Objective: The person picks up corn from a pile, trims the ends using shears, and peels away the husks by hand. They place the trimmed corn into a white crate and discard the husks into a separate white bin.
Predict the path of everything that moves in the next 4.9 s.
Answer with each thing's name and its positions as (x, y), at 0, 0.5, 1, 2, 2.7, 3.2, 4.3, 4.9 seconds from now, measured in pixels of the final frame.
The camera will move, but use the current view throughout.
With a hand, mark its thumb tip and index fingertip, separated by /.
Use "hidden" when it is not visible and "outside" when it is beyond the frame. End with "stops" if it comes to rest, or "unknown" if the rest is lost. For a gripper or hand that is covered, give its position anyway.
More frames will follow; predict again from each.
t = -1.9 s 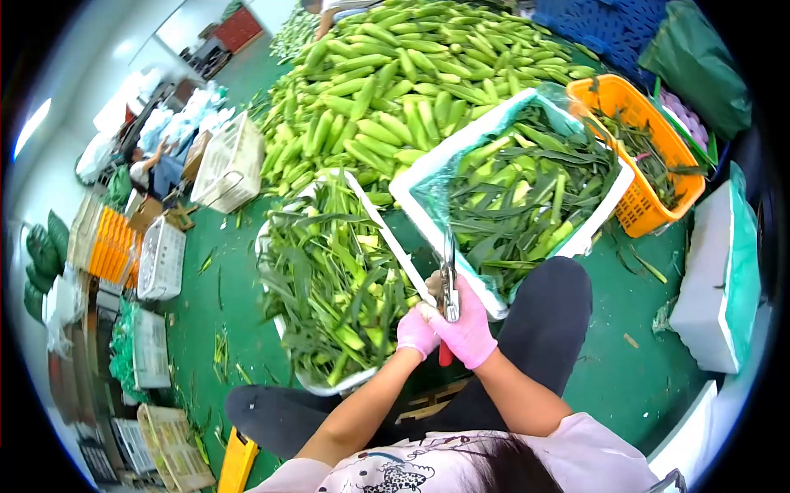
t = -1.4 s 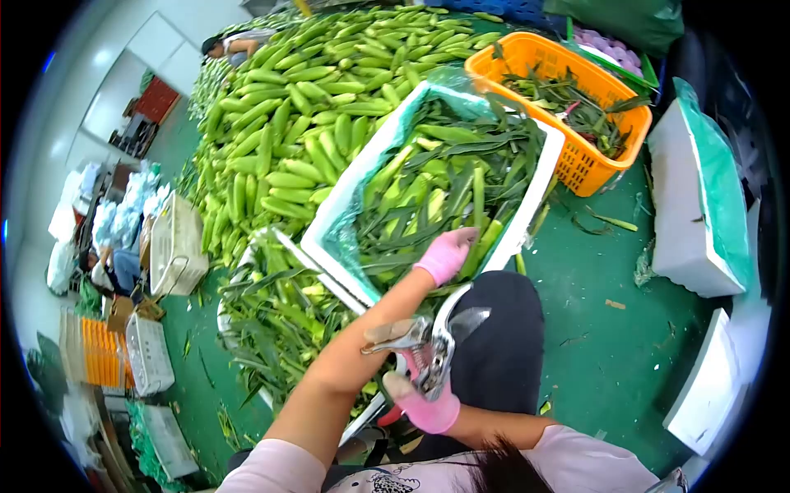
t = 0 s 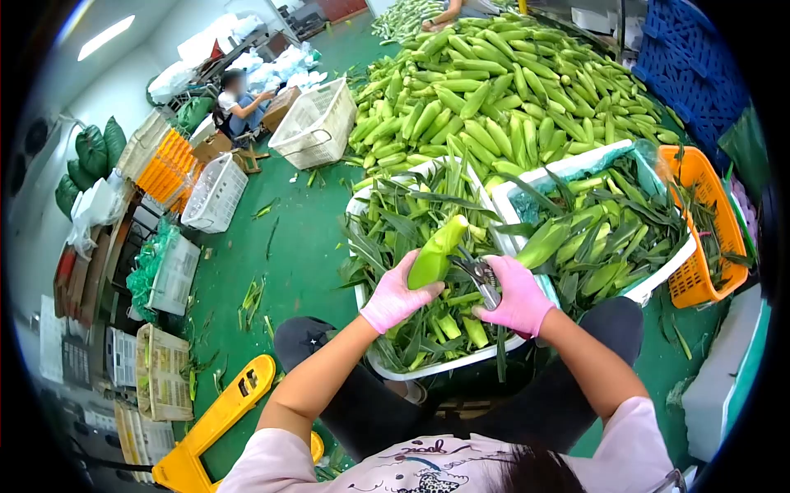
red-handled metal shears: (483, 282) (475, 328) (478, 338) (449, 338) (462, 349) (445, 339) (463, 316) (481, 299)
ear of corn with dark leaves: (434, 256) (436, 316) (424, 303) (368, 300) (396, 298) (393, 302) (425, 325) (435, 324)
left hand: (442, 287)/(429, 252) (440, 344)/(438, 317) (399, 323)/(424, 317) (395, 301)/(395, 282) (376, 290)/(396, 289) (387, 301)/(412, 299) (399, 328)/(395, 341) (397, 315)/(443, 341)
right hand: (478, 309)/(486, 261) (477, 341)/(474, 314) (464, 317)/(459, 325) (430, 359)/(430, 336) (446, 355)/(442, 356) (435, 363)/(434, 338) (437, 330)/(438, 315) (469, 321)/(453, 318)

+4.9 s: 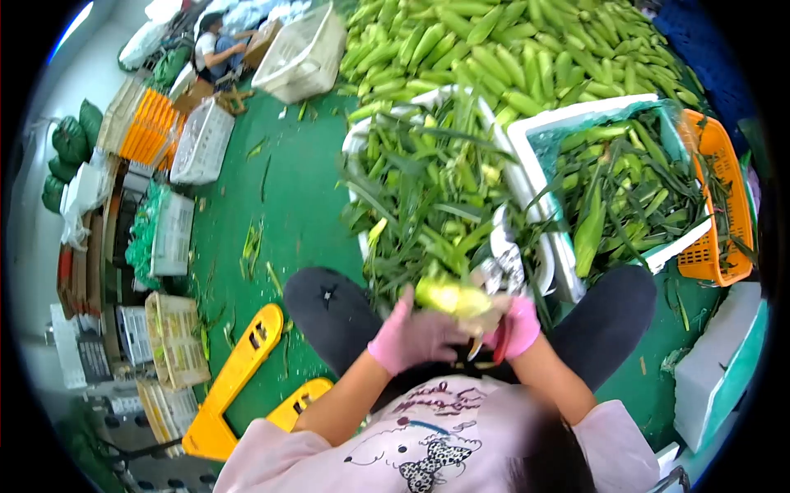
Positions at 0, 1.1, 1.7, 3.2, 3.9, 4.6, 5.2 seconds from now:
red-handled metal shears: (504, 271) hidden (514, 296) (504, 327) (522, 320) (503, 328) (474, 292)
long green ear of corn: (590, 234) (601, 237) (471, 212) (404, 323) (396, 290) (395, 257) (422, 255)
left hand: (411, 287)/(461, 313) (611, 207)/(588, 190) (477, 209)/(463, 189) (403, 316)/(421, 299) (407, 298)/(392, 259) (385, 237)/(388, 229) (382, 249)/(396, 237)
right hand: (490, 297)/(472, 290) (470, 333)/(471, 345) (494, 325)/(503, 292) (487, 355)/(503, 295) (493, 348)/(503, 293) (487, 355)/(477, 318) (459, 303)/(477, 269)

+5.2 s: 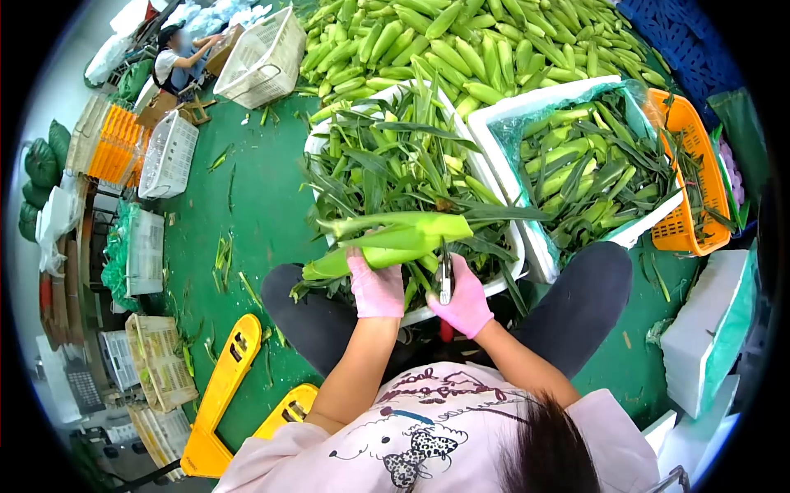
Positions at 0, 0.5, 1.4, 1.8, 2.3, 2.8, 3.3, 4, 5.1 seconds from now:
red-handled metal shears: (444, 281) (455, 326) (440, 266) (453, 301) (534, 268) (554, 252) (574, 236) (677, 257) (420, 225)
long green ear of corn: (389, 249) (380, 279) (357, 326) (414, 287) (504, 268) outside hidden hidden hidden
left hand: (348, 246)/(361, 233) (355, 250)/(378, 246) (323, 307)/(359, 288) (394, 270)/(401, 232) (416, 221)/(429, 225) (345, 195)/(322, 182) (424, 179)/(424, 145) (609, 201)/(601, 172) (327, 176)/(364, 163)
right hand: (430, 293)/(445, 258) (445, 346)/(438, 330) (426, 258)/(429, 261) (436, 328)/(424, 298) (523, 253)/(505, 244) outside (590, 204)/(573, 203) (688, 257)/(679, 241) (394, 266)/(403, 208)

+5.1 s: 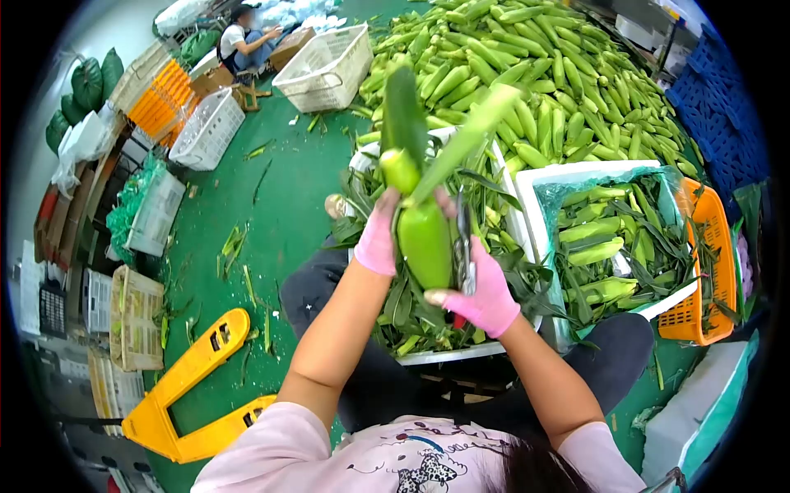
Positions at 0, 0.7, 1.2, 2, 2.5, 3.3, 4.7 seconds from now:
red-handled metal shears: (464, 261) (565, 243) (600, 231) (533, 260) (506, 265) (491, 308) (537, 287)
thick green ear of corn: (423, 237) (561, 191) (590, 201) (447, 208) (460, 248) (399, 253) (435, 320)
left hand: (390, 183)/(428, 183) (469, 207)/(451, 176) (421, 240)/(418, 221) (450, 244)/(440, 204) (457, 288)/(455, 252) (404, 263)/(398, 232) (404, 293)/(427, 287)
right hand: (428, 296)/(451, 241) (540, 229)/(555, 209) (587, 216)/(591, 208) (514, 287)/(532, 239) (508, 285)/(507, 248) (482, 300)/(474, 289) (522, 287)/(519, 267)

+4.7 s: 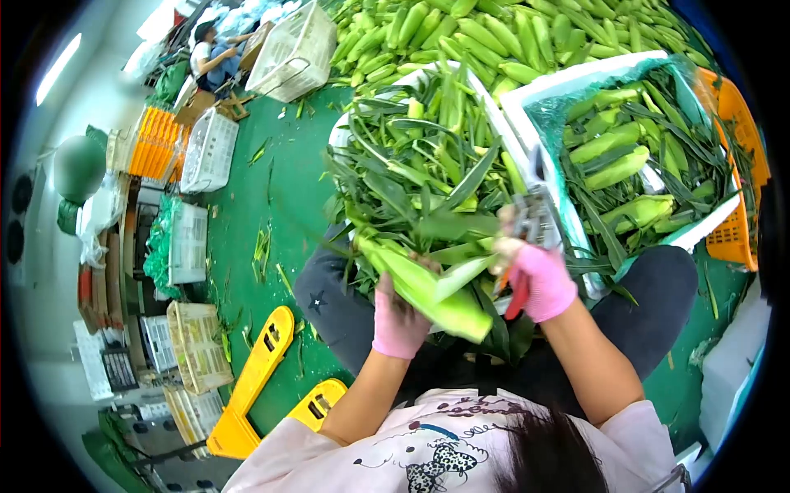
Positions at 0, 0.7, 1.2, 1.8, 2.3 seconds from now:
red-handled metal shears: (528, 240) (458, 290) (462, 322) (502, 283) (589, 229)
thick green ear of corn: (426, 292) (364, 296) (388, 344) (379, 346) outside
left hand: (382, 272)/(413, 257) (336, 291)/(364, 262) (367, 322)/(428, 330) (343, 344)/(402, 320) outside
right hand: (504, 246)/(503, 218) (447, 323)/(451, 269) (458, 352)/(450, 303) (487, 261)/(487, 269) (579, 209)/(568, 205)

